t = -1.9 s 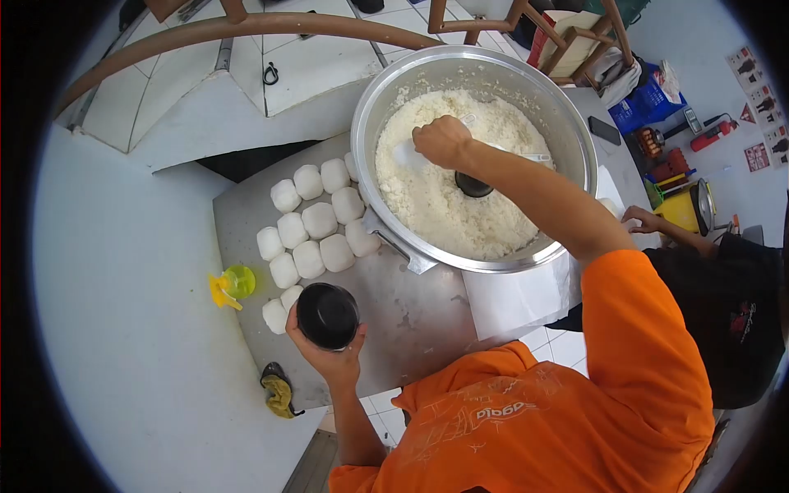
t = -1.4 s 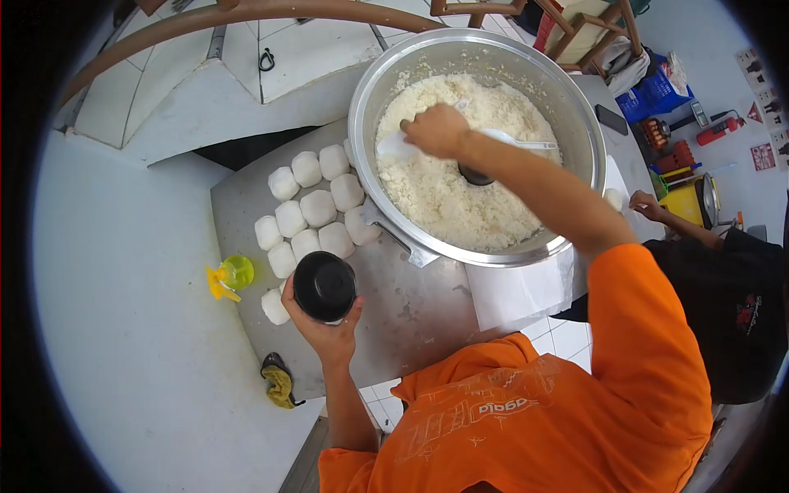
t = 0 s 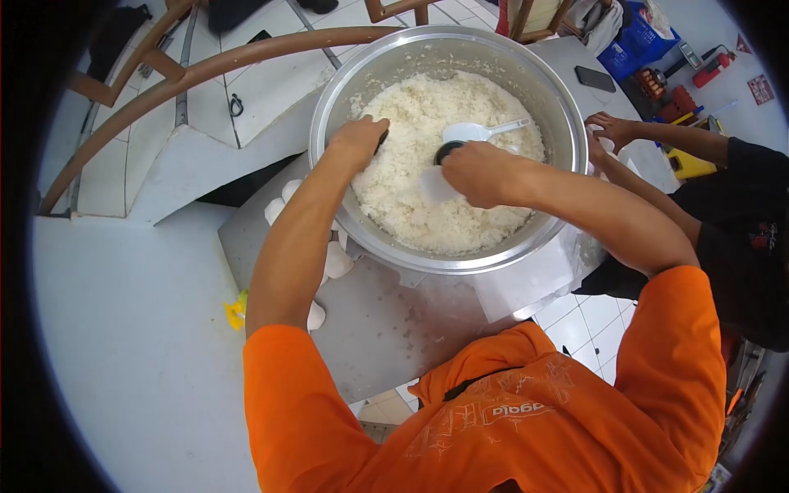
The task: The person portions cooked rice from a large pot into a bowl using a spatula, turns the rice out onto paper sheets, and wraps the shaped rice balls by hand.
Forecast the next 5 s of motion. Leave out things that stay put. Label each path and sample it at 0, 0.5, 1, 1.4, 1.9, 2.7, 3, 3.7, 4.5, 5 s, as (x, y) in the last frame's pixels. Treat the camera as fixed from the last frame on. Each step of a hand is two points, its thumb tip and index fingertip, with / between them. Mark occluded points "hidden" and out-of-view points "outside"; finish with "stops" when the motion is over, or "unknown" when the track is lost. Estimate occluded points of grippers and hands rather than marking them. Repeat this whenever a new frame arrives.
small black bowl: (378, 137) (400, 171) (398, 171) (397, 171) (404, 169) (311, 171) (285, 202) (312, 187) (430, 172) (435, 266)
white plastic rice spatula: (438, 184) (430, 197) (465, 165) (508, 127) (429, 171) (450, 178) (405, 193) (418, 199) (457, 167) (571, 180)
left hand: (365, 147)/(378, 131) (379, 188)/(401, 163) (404, 202)/(414, 173) (425, 206)/(398, 144) (440, 195)/(363, 103) (349, 187)/(289, 149) (321, 214)/(260, 183) (345, 208)/(289, 171) (471, 192)/(413, 138) (494, 304)/(416, 237)
right hand: (466, 181)/(469, 180) (454, 192)/(457, 186) (434, 196)/(436, 191) (543, 153)/(535, 137) (469, 197)/(447, 183) (472, 182)/(462, 180) (422, 187)/(426, 184) (432, 188)/(426, 185) (496, 177)/(470, 163) (611, 226)/(585, 197)

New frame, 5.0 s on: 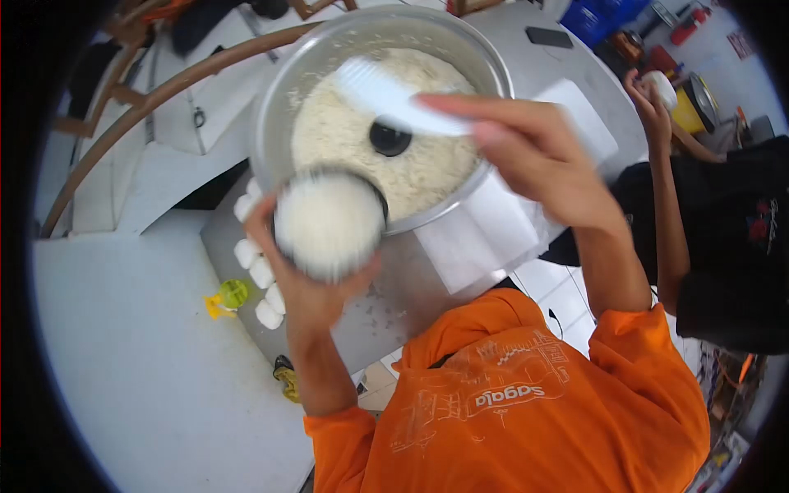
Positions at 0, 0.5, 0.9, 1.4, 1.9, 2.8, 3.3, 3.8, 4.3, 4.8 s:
small black bowl: (329, 223) (477, 210) (471, 229) (465, 237) (395, 309) (353, 278) (355, 250) stops
white plastic rice spatula: (397, 101) (547, 173) (511, 232) (498, 257) (536, 234) (517, 208) (509, 252) (502, 243) stops
white paper sheet: (476, 242) (476, 242) (476, 242) (476, 242) (476, 242) (476, 242) (476, 242) (457, 256) (451, 263) (384, 308)
round rice ball: hidden hidden hidden hidden (462, 239) (462, 239) (462, 239) (462, 239) (462, 239) (381, 300)
left hand: (381, 253)/(294, 194) (487, 226)/(474, 190) (481, 248)/(471, 213) (467, 256)/(468, 223) (414, 337)/(372, 277) (371, 289)/(329, 269) (429, 277)/(411, 252) (424, 259)/(409, 257) (406, 268)/(403, 273) (342, 328)/(342, 328)
right hand: (467, 140)/(431, 116) (574, 212)/(561, 182) (507, 249)/(524, 224) (495, 275)/(508, 243) (522, 245)/(529, 242) (504, 235)/(527, 194) (520, 259)/(509, 238) (520, 254)/(517, 238) (521, 256)/(506, 237) (514, 254)/(504, 232)

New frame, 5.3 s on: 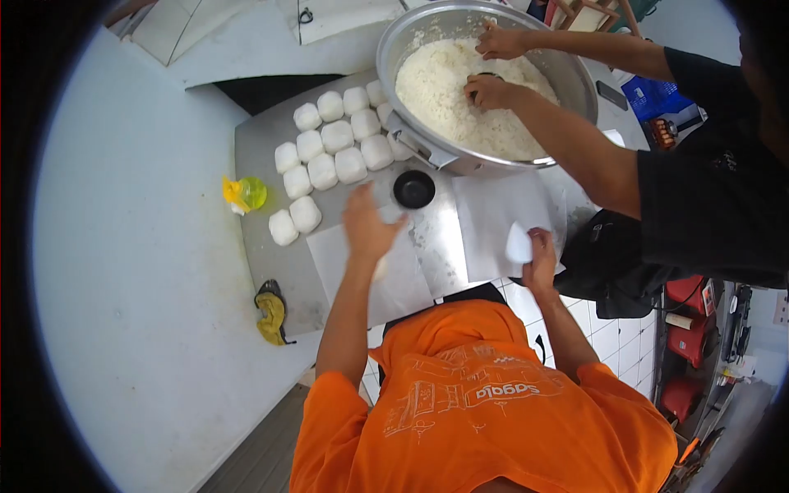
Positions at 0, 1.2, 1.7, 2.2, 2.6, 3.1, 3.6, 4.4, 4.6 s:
small black bowl: (414, 190) (297, 268) (293, 255) (291, 229) (364, 45) (382, 22) (437, 71) (447, 95) (448, 113)
white plastic rice spatula: (519, 245) hidden (425, 75) (446, 90) (449, 94) (456, 91) (518, 70) (459, 103) (548, 106)
left hand: (394, 214)/(366, 186) (289, 274)/(276, 253) (284, 263)/(272, 241) (288, 233)/(263, 213) (389, 68)/(350, 9) (409, 44)/outside (422, 76)/(436, 55) (425, 107)/(445, 88) (429, 119)/(450, 102)
right hand: (531, 255)/(528, 233) (438, 67)/(439, 67) (435, 65)/(436, 65) (445, 74)/(448, 73) (461, 83)/(463, 84) (457, 79)/(460, 83) (481, 69)/(481, 73) (476, 104)/(478, 107) (509, 110)/(509, 115)

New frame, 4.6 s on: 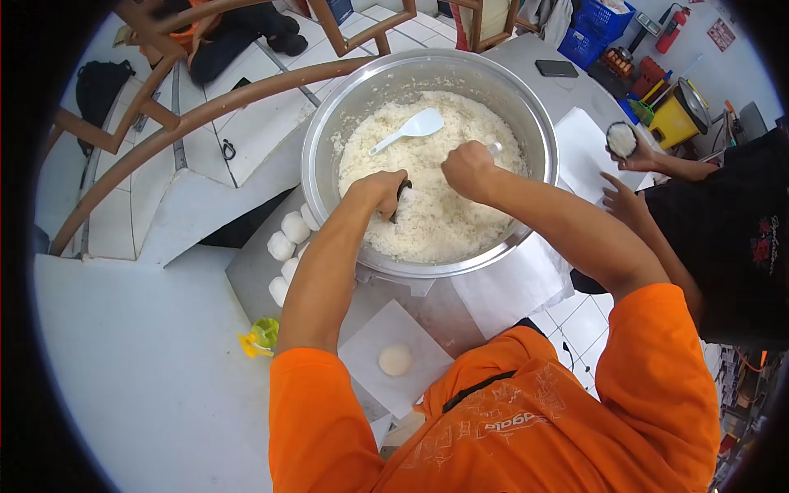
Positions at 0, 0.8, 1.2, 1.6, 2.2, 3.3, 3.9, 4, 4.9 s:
small black bowl: (399, 197) (380, 165) (377, 173) (387, 184) (386, 176) (336, 172) (357, 169) (358, 172) (323, 233)
white plastic rice spatula: (492, 150) (443, 125) (395, 168) (421, 145) (390, 168) (414, 138) (362, 160) (364, 166) (434, 106)
left hand: (383, 219)/(396, 185) (417, 196)/(377, 148) (426, 198)/(360, 141) (425, 207)/(352, 146) (426, 198)/(345, 135) (388, 180)/(318, 155) (406, 184)/(342, 153) (405, 187)/(344, 155) (400, 250)/(318, 219)
right hand: (454, 178)/(457, 180) (495, 156)/(480, 121) (451, 193)/(432, 177) (465, 156)/(452, 151) (445, 176)/(429, 167) (470, 152)/(453, 137) (427, 178)/(405, 163) (425, 184)/(403, 171) (516, 139)/(494, 120)

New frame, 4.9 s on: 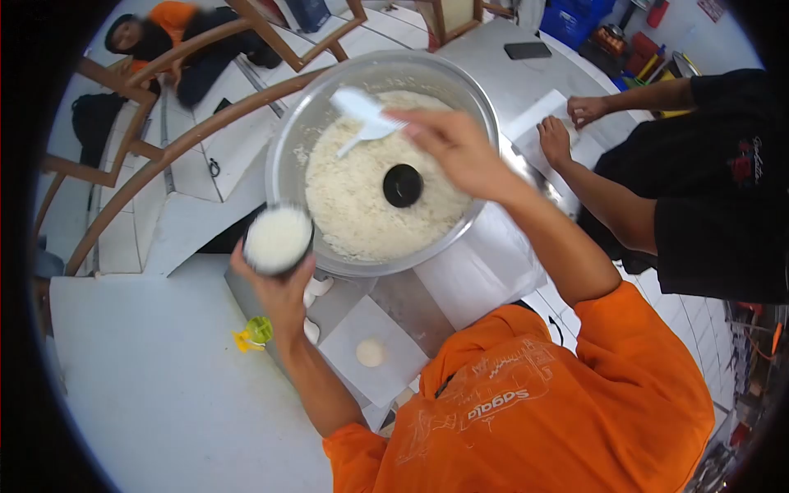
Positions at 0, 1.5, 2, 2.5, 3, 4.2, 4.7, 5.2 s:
small black bowl: (277, 240) (399, 186) stops
white plastic rice spatula: (367, 112) (452, 190) stops
left hand: (318, 255)/(257, 232) (337, 373)/(316, 367) (368, 400)/(363, 393) (372, 352)/(347, 360) (370, 361)/(342, 359) (354, 367)/(350, 363) (373, 354)/(370, 353) (364, 344)/(355, 331)
right hand: (407, 140)/(389, 123) (406, 370)/(395, 360) (415, 363)/(407, 362) (370, 320)/(359, 309) (374, 353)/(366, 352) (387, 347)/(380, 344) (397, 353)/(384, 348) (391, 366)/(374, 357)

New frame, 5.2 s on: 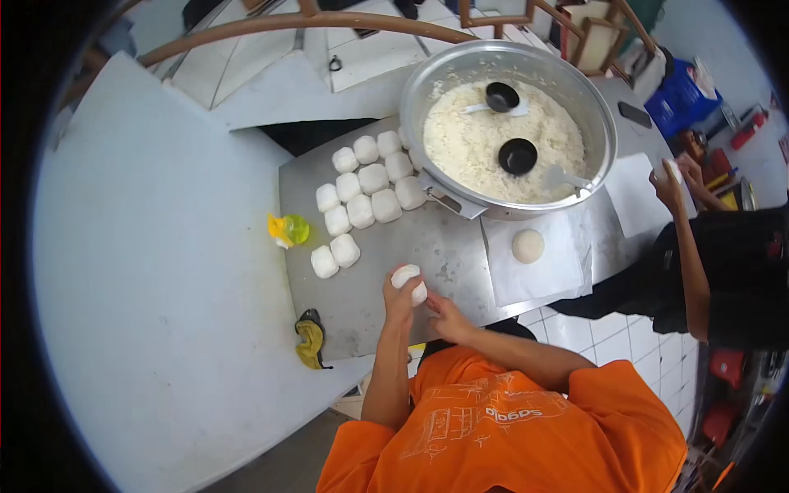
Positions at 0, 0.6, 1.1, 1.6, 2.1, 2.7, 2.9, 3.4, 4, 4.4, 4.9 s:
white paper sheet: (409, 283) (377, 238) (370, 238) stops
round rice ball: (409, 283) (377, 238) (370, 238) stops
white paper sheet: (533, 256) (533, 256) (536, 253) (492, 261) (423, 281) (413, 279) (413, 278) (411, 288) (417, 301) stops
round rice ball: (528, 245) (528, 245) (528, 245) (484, 258) (416, 288) (416, 288) (416, 293) (414, 294) (417, 302) stops
left hand: (419, 279)/(410, 266) (397, 243)/(372, 233) (499, 249)/(491, 256) (452, 265)/(441, 273) (425, 341)/(410, 321) (383, 302)/(367, 297) (426, 298)/(393, 292) (397, 284)/(386, 259) (386, 319)/(393, 309) (392, 311)/(394, 303) (392, 297)/(391, 292)
right hand: (430, 316)/(418, 300) (516, 308)/(512, 300) (575, 269)/(576, 252) (580, 271)/(578, 253) (474, 331)/(461, 311) (445, 280)/(437, 272) (439, 258)/(435, 245) (438, 294)/(426, 276) (446, 315)/(438, 306) (442, 307)/(440, 296) (440, 311)/(432, 303)

